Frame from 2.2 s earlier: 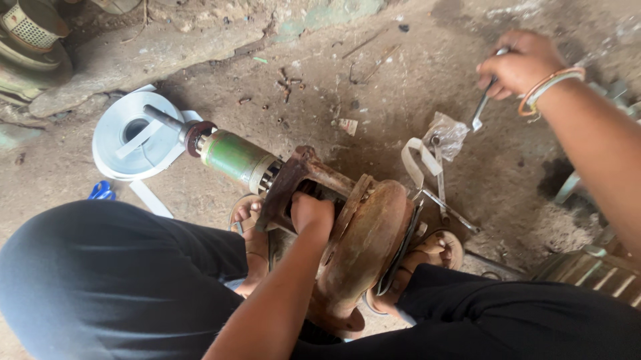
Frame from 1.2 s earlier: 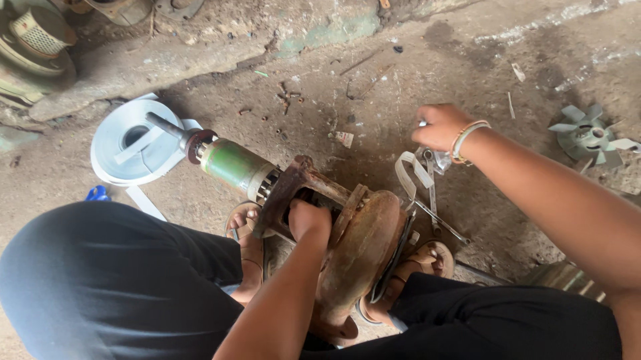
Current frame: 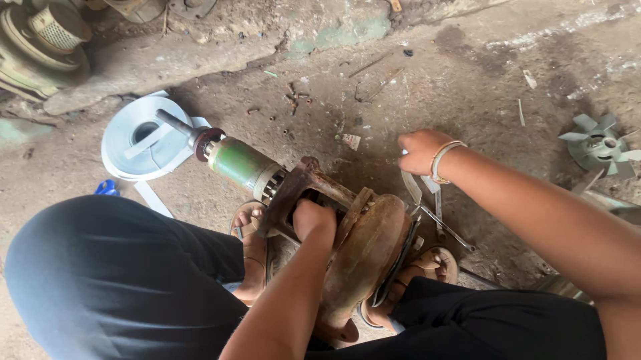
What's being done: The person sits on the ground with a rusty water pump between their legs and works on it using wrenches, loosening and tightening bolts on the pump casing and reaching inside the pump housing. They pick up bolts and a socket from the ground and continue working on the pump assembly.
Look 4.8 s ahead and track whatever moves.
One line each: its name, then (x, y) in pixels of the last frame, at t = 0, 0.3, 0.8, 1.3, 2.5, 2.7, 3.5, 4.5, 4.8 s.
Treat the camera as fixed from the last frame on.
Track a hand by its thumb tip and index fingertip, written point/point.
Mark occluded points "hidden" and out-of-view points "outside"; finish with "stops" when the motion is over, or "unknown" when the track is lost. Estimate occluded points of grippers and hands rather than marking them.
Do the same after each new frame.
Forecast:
long silver ring wrench: (405, 153) (395, 158) (395, 165) (400, 170) (404, 179) (400, 179) (375, 172) (381, 164) (380, 165)
right hand: (405, 162)/(406, 153) (400, 167)/(400, 157) (401, 174)/(399, 165) (404, 178)/(400, 166) (412, 188)/(406, 176) (406, 188)/(400, 175) (385, 179)/(382, 173) (391, 173)/(388, 165) (390, 173)/(388, 167)

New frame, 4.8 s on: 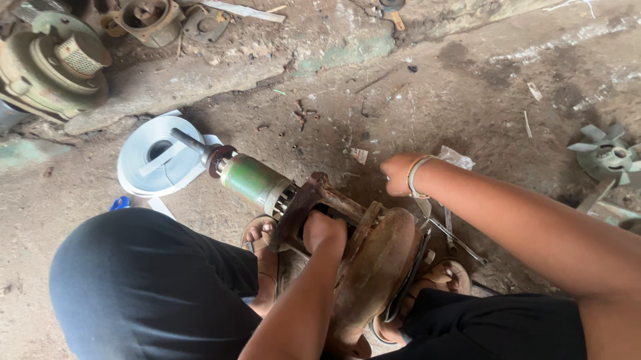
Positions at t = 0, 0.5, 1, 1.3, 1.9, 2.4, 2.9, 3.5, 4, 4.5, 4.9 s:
long silver ring wrench: (388, 179) (386, 182) (391, 181) (383, 176) (325, 194) (332, 206) (326, 211) (312, 237) (349, 190) (334, 201) (303, 252)
left hand: (335, 222)/(325, 220) (329, 225)/(316, 216) (336, 220)/(328, 221) (334, 220)/(328, 222) (324, 235)/(326, 220) (329, 241)/(334, 229) (334, 243)/(333, 238) (338, 242)/(334, 230) (340, 239)/(334, 238) (331, 239)/(329, 239) (333, 248)/(331, 242)
right hand: (398, 187)/(395, 180) (399, 192)/(396, 187) (399, 189)/(395, 182) (390, 185)/(387, 175) (312, 204)/(320, 195) (317, 213)/(330, 204) (313, 220)/(323, 208) (315, 243)/(313, 231) (342, 182)/(352, 187) (316, 195)/(332, 204) (301, 266)/(319, 254)

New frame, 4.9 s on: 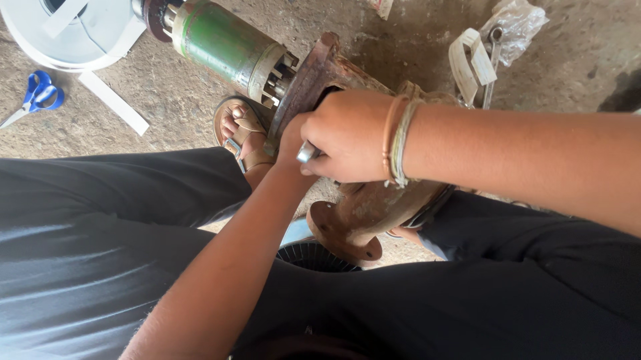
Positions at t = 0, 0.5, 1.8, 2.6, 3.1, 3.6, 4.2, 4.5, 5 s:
long silver ring wrench: (311, 150) (319, 133) hidden outside outside (598, 18) (548, 11) (536, 15) (532, 20)
left hand: (340, 136)/(337, 128) (346, 128)/(339, 122) (332, 117)/(327, 111) (329, 123)/(325, 119) (325, 135)/(333, 126) (316, 142)/(330, 132) (340, 135)/(340, 137) (336, 139)/(339, 133) (331, 142)/(338, 138)
right hand: (311, 170)/(332, 152) (330, 152)/(345, 135) unknown

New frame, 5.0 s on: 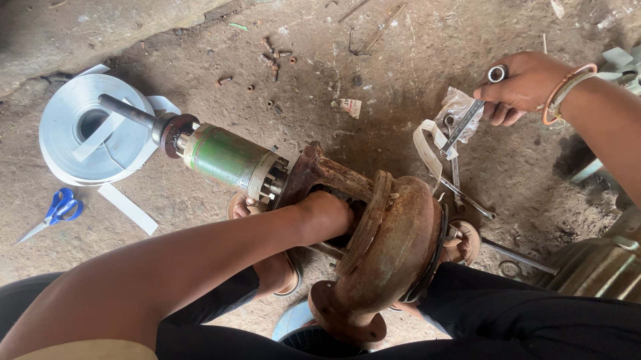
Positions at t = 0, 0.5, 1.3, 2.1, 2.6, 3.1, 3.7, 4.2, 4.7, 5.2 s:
long silver ring wrench: (471, 113) (474, 115) (471, 116) (468, 110) (470, 111) (469, 116) (469, 114) (468, 114) (444, 106) (410, 135)
right hand: (478, 94)/(483, 100) (480, 97)/(487, 105) (479, 98)/(483, 106) (479, 90)/(484, 98) (479, 93)/(484, 99) (479, 97)/(481, 103) (479, 97)/(480, 103) (478, 98)/(479, 103) (454, 90)/(452, 95) (402, 117)/(425, 128)

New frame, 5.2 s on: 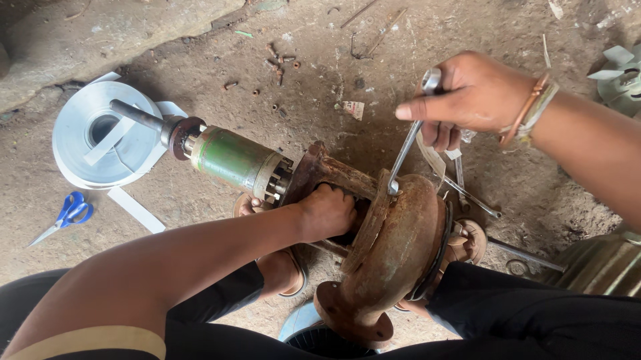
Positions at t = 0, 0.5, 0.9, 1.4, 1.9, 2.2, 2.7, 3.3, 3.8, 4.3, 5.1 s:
long silver ring wrench: (413, 132) (416, 126) (419, 123) (415, 138) (418, 134) (419, 133) (421, 130) (421, 134) (379, 183) (383, 172) (395, 152)
right hand: (404, 113)/(427, 125) (405, 103)/(428, 114) (408, 101)/(426, 115) (395, 151)/(406, 159) (398, 146)/(406, 155) (399, 142)/(406, 151) (400, 141)/(410, 150) (401, 154)/(407, 157) (364, 211)/(365, 199) (364, 199)/(369, 194) (378, 167)/(385, 173)

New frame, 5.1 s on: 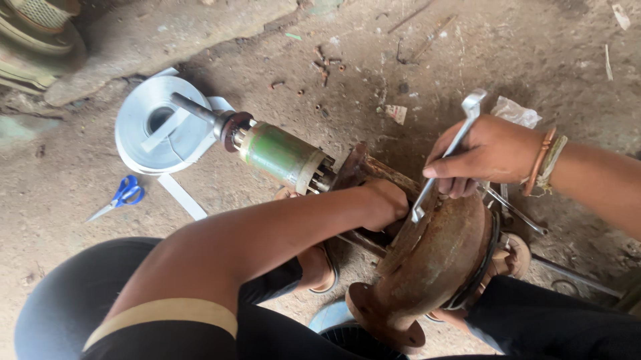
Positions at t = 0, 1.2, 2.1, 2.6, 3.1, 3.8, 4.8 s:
long silver ring wrench: (445, 157) (449, 155) (448, 160) (444, 165) (447, 165) (462, 158) (369, 203)
left hand: (380, 219)/(384, 217) (380, 219)/(384, 220) (385, 225)/(387, 218) (384, 222)/(389, 214) (380, 229)/(385, 223) (371, 224)/(379, 218) (368, 225)/(369, 208)
right hand: (426, 171)/(431, 178) (432, 164)/(437, 173) (435, 176)/(427, 175) (432, 179)/(430, 179) (434, 180)/(430, 180) (450, 174)/(445, 173) (374, 215)/(367, 206)

